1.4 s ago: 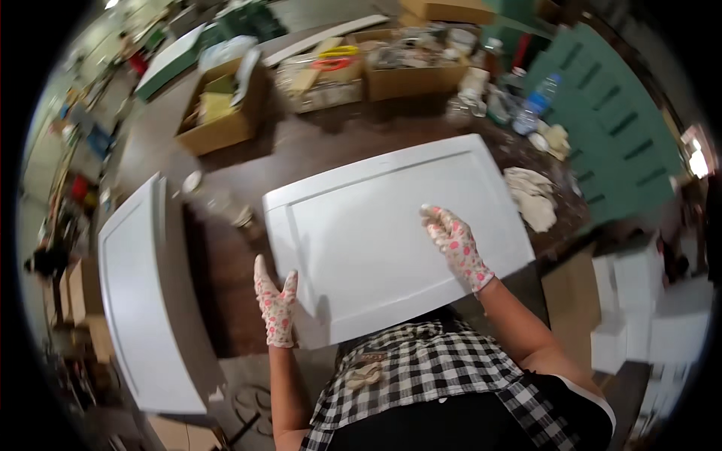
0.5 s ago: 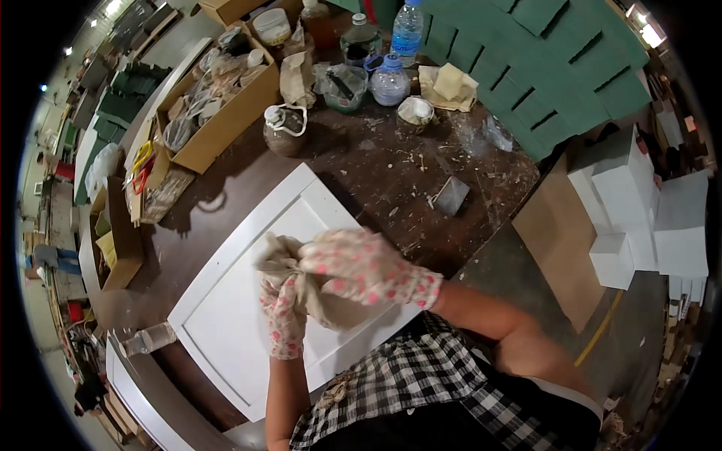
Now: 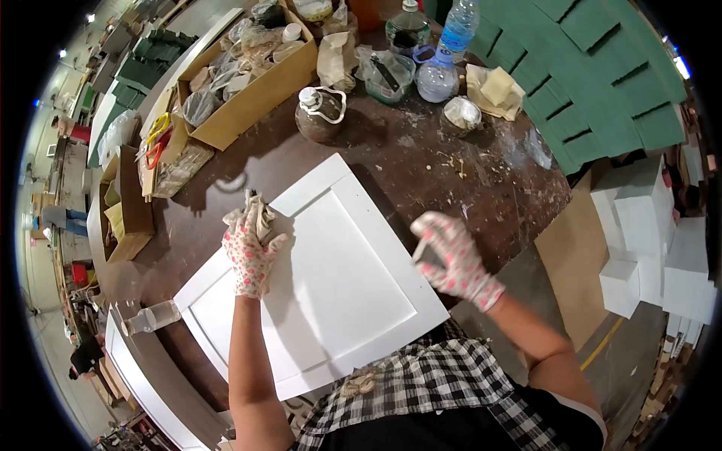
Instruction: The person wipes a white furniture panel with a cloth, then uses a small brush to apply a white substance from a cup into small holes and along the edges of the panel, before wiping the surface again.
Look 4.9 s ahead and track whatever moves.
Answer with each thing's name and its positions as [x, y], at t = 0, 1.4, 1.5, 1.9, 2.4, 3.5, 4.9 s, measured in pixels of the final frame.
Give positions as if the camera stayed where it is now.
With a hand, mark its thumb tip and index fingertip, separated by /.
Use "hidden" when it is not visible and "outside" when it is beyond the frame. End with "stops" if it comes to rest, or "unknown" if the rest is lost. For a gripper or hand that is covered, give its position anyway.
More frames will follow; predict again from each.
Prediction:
white cabinet door panel: [312, 282] [322, 279] [320, 282] [320, 289] [302, 294] [289, 313] [285, 288]
beige wiping cloth: [255, 219] [262, 218] [260, 221] [262, 223] [192, 314] [194, 328] [305, 366]
gray sanding sponge: [429, 253] [459, 315] [465, 328] [395, 353] [431, 325] [388, 345] hidden
left hand: [278, 234]/[260, 201] [275, 216]/[261, 194] [272, 219]/[258, 198] [279, 216]/[260, 196] [214, 321]/[208, 308] [226, 321]/[216, 304] [347, 357]/[345, 342]
right hand: [416, 267]/[417, 222] [450, 325]/[461, 291] [456, 335]/[467, 301] [387, 363]/[384, 337] [432, 320]/[445, 296] [396, 337]/[400, 318] [229, 372]/[216, 364]

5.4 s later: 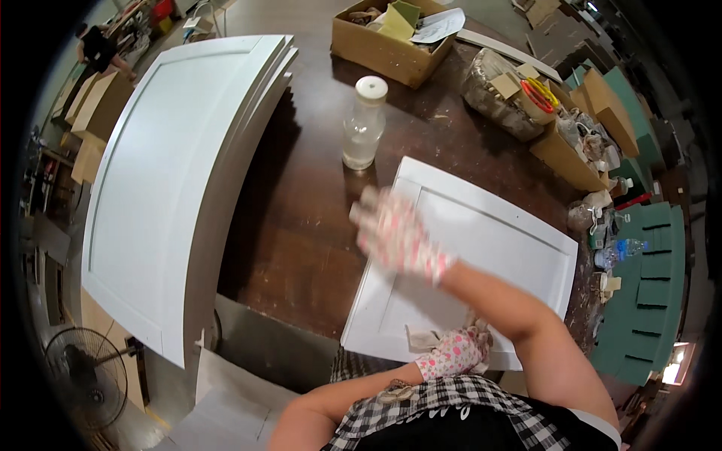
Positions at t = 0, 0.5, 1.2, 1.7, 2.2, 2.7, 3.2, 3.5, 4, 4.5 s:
white cabinet door panel: [474, 265] [471, 279] [467, 283] [468, 285] [471, 282] [463, 271] [478, 276] [480, 275] [479, 280] [498, 285]
beige wiping cloth: [460, 336] [455, 337] [435, 344] [450, 341] [444, 340] [442, 331] [441, 330] [445, 330] [441, 328] [462, 330]
gray sanding sponge: hidden hidden hidden hidden hidden hidden hidden hidden [564, 292] [559, 358]
left hand: [471, 354]/[473, 349] [474, 358]/[478, 349] [467, 360]/[470, 347] [469, 361]/[474, 347] [464, 362]/[482, 346] [440, 357]/[470, 341] [438, 358]/[467, 344] [440, 356]/[467, 344] [435, 357]/[458, 338] [458, 350]/[475, 335]
right hand: [365, 233]/[361, 207] [398, 151]/[408, 136] [420, 165]/[426, 153] [373, 206]/[368, 186] [424, 154]/[430, 146] [549, 215]/[551, 214] [575, 243]/[580, 240] [575, 249]/[572, 244] [562, 289]/[568, 280] [555, 358]/[565, 349]

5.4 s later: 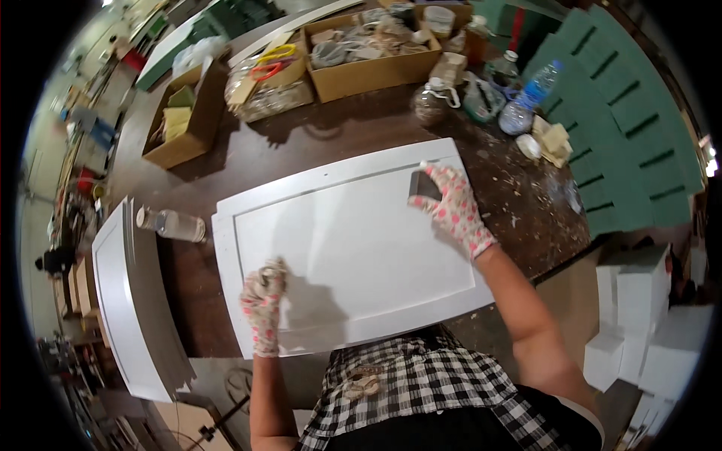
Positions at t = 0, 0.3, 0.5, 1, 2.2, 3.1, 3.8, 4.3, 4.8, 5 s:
white cabinet door panel: [355, 246] [343, 254] [345, 255] [340, 254] [358, 250] [355, 252] [360, 250] [347, 254] [340, 255] [345, 252]
beige wiping cloth: [270, 276] [219, 273] [226, 271] [231, 272] [221, 272] [219, 271] [219, 270] [208, 269] stops
gray sanding sponge: [424, 186] [372, 175] [297, 196] [245, 216] [455, 187] [483, 279] [483, 271] [516, 221] [507, 228] [507, 228]
left hand: [277, 274]/[276, 272] [236, 273]/[219, 265] [249, 275]/[228, 264] [259, 281]/[231, 263] [234, 278]/[219, 264] [229, 272]/[218, 259] [228, 271]/[218, 258] [216, 272]/[208, 259] stops
right hand: [409, 205]/[423, 166] [366, 190]/[364, 155] [294, 214]/[287, 181] [249, 230]/[242, 200] [453, 215]/[448, 185] [479, 296]/[471, 265] [479, 291]/[471, 261] [506, 230]/[521, 203] [540, 235]/[546, 233] [544, 234]/[545, 233]

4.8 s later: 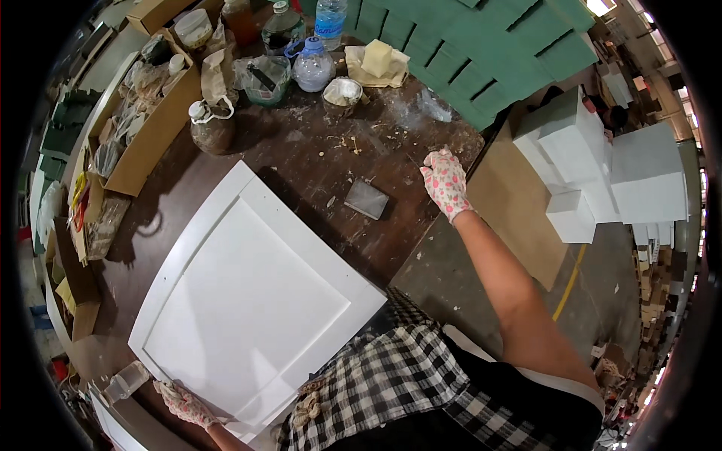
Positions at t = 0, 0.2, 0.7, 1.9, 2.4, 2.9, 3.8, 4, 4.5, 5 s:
small thin hand tool: hidden hidden hidden [335, 279] [331, 268] [331, 267] [328, 265] [333, 269] [359, 297] [292, 241]
right hand: [422, 168]/[428, 162] [426, 164]/[427, 163] [434, 175]/[445, 168] [357, 269]/[339, 272] [356, 257]/[330, 262] [357, 255]/[324, 264] [356, 262]/[323, 262] [360, 264]/[331, 267] [379, 283]/[353, 294] [302, 235]/[294, 236]

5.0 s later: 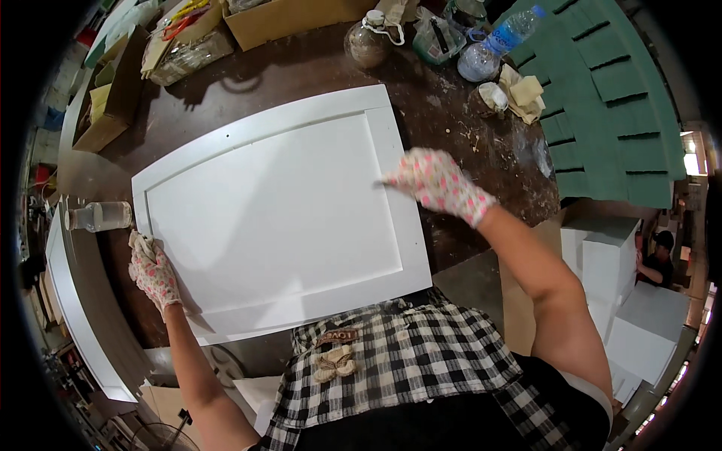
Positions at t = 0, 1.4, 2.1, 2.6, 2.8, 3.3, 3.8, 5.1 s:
beige wiping cloth: [143, 248] [143, 242] [144, 239] [149, 242] [150, 240] [149, 240] [156, 231] [157, 233]
gray sanding sponge: [463, 191] [463, 191] [458, 192] [396, 203] [374, 117] [394, 267] [246, 301] [396, 280]
small thin hand tool: [381, 184] [393, 281] hidden hidden hidden hidden hidden hidden
left hand: [153, 249]/[139, 239] [156, 245]/[141, 236] [157, 243]/[140, 233] [161, 245]/[145, 234] [160, 245]/[145, 233] [161, 241]/[143, 228] [168, 231]/[149, 219] [169, 233]/[149, 220]
right hand: [395, 184]/[385, 180] [418, 281]/[390, 273] [451, 194]/[456, 167] [400, 221]/[384, 203] [379, 131]/[364, 115] [392, 277]/[386, 250] [255, 316]/[245, 298] [394, 287]/[393, 263]

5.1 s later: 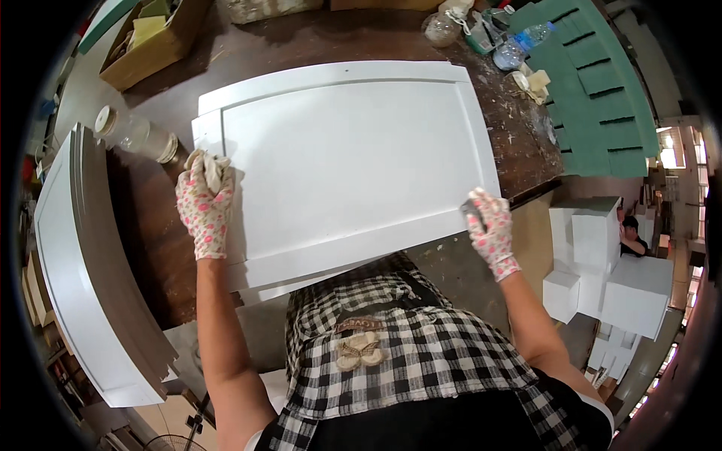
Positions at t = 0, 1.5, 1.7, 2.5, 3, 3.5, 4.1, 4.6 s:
white cabinet door panel: [350, 167] [351, 161] [345, 162] [354, 156] [354, 154] [346, 155] [337, 145] [333, 162]
beige wiping cloth: [209, 169] [215, 225] [214, 190] [211, 181] [467, 80] [219, 156] [277, 228] [422, 193]
gray sanding sponge: [472, 211] [258, 225] [301, 208] [514, 146] stops
left hand: [225, 169]/[201, 153] [242, 244]/[218, 211] [249, 229]/[239, 182] [227, 180]/[210, 159] [186, 213]/[170, 202] [204, 218]/[197, 205] [215, 203]/[196, 186] [218, 208]/[213, 178]
right hand: [471, 216]/[471, 193] [260, 240]/[242, 206] [299, 218]/[293, 186] [468, 127]/[483, 97] [463, 76]/[467, 63] [213, 181]/[204, 168] [281, 269]/[257, 256] [403, 214]/[401, 190]

